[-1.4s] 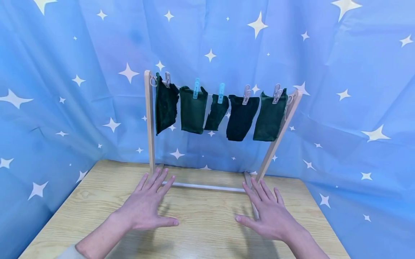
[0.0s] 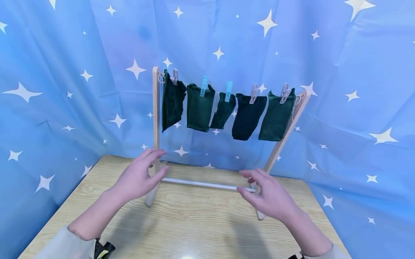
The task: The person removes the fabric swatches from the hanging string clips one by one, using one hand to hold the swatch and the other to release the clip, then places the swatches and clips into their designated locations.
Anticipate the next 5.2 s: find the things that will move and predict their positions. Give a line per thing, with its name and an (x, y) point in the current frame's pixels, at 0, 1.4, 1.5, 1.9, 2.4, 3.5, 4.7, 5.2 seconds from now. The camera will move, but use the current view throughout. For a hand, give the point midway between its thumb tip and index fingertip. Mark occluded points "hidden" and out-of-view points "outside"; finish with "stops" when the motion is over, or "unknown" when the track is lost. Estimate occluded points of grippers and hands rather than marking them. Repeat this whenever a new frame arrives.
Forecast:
dark green fabric swatch: (172, 101) (172, 101) (172, 101) (174, 102) (174, 101) (170, 103) (173, 111) (167, 130)
translucent gray clothespin: (175, 77) (175, 77) (175, 77) (175, 77) (175, 77) (175, 74) (184, 68) (209, 89)
left hand: (173, 160) (175, 98) (174, 97) (171, 97) (173, 99) (170, 96) (170, 97) (166, 107)
right hand: (243, 182) (211, 117) (208, 113) (203, 104) (195, 89) (174, 73) (189, 62) (217, 86)

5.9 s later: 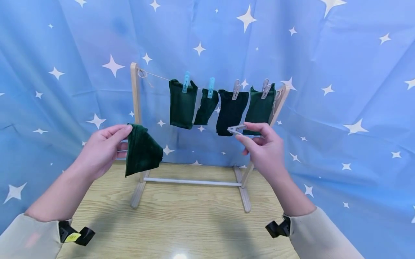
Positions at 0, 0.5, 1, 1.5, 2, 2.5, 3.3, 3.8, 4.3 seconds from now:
dark green fabric swatch: (142, 150) (128, 165) (112, 180) (103, 180) (100, 185) (95, 189) (101, 187) (98, 189) (98, 189)
translucent gray clothespin: (237, 130) (263, 160) (277, 181) (278, 186) (273, 189) (265, 189) stops
left hand: (140, 129) (122, 143) (110, 159) (104, 161) (105, 167) (100, 175) (101, 173) (96, 177) (103, 185)
right hand: (246, 130) (271, 161) (285, 180) (286, 184) (280, 189) (274, 190) stops

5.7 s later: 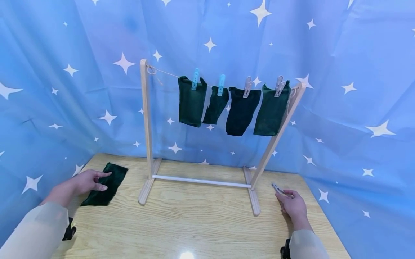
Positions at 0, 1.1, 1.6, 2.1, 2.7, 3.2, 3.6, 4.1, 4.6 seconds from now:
dark green fabric swatch: (106, 185) (104, 183) (101, 192) stops
left hand: (114, 180) (113, 179) (111, 166) (121, 154) (137, 149) (152, 143) (157, 143) (169, 142) (178, 128)
right hand: (286, 193) (289, 193) (295, 189) (289, 185) (273, 172) (258, 157) (253, 149) (247, 140) (238, 122)

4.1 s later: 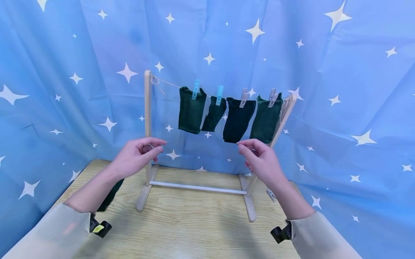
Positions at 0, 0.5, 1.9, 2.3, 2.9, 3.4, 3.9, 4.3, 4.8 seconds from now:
green rectangular fabric swatch: (192, 111) (192, 111) (192, 111) (191, 113) (190, 115) (190, 115) (186, 114) (185, 112) (183, 123)
light blue clothespin: (196, 90) (196, 90) (196, 90) (196, 90) (194, 91) (194, 93) (196, 95) (198, 94) (206, 91)
left hand: (170, 148) (178, 134) (193, 103) (193, 106) (193, 109) (192, 106) (190, 105) (188, 103) (188, 108)
right hand: (243, 146) (235, 129) (214, 90) (203, 86) (198, 83) (198, 85) (200, 92) (203, 94) (211, 91)

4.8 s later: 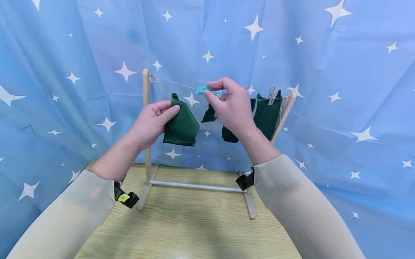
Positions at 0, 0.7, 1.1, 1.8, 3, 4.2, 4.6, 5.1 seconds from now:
green rectangular fabric swatch: (182, 122) (167, 135) (165, 137) (159, 146) (129, 167) (128, 185) (127, 189) (127, 192)
light blue clothespin: (204, 90) (230, 127) (242, 139) (257, 155) (274, 175) (282, 187) (283, 194) (281, 203)
left hand: (187, 107) (172, 119) (170, 122) (165, 131) (132, 149) (134, 172) (131, 177) (129, 182)
right hand: (210, 89) (241, 126) (253, 139) (268, 156) (284, 174) (291, 186) (291, 193) (290, 203)

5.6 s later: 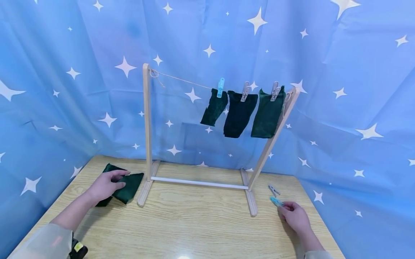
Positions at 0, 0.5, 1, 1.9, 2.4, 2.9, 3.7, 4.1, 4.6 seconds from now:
green rectangular fabric swatch: (128, 187) (130, 183) (128, 174) (133, 186) stops
left hand: (132, 178) (128, 177) (131, 167) (132, 185) (129, 186) (125, 185) (139, 193) stops

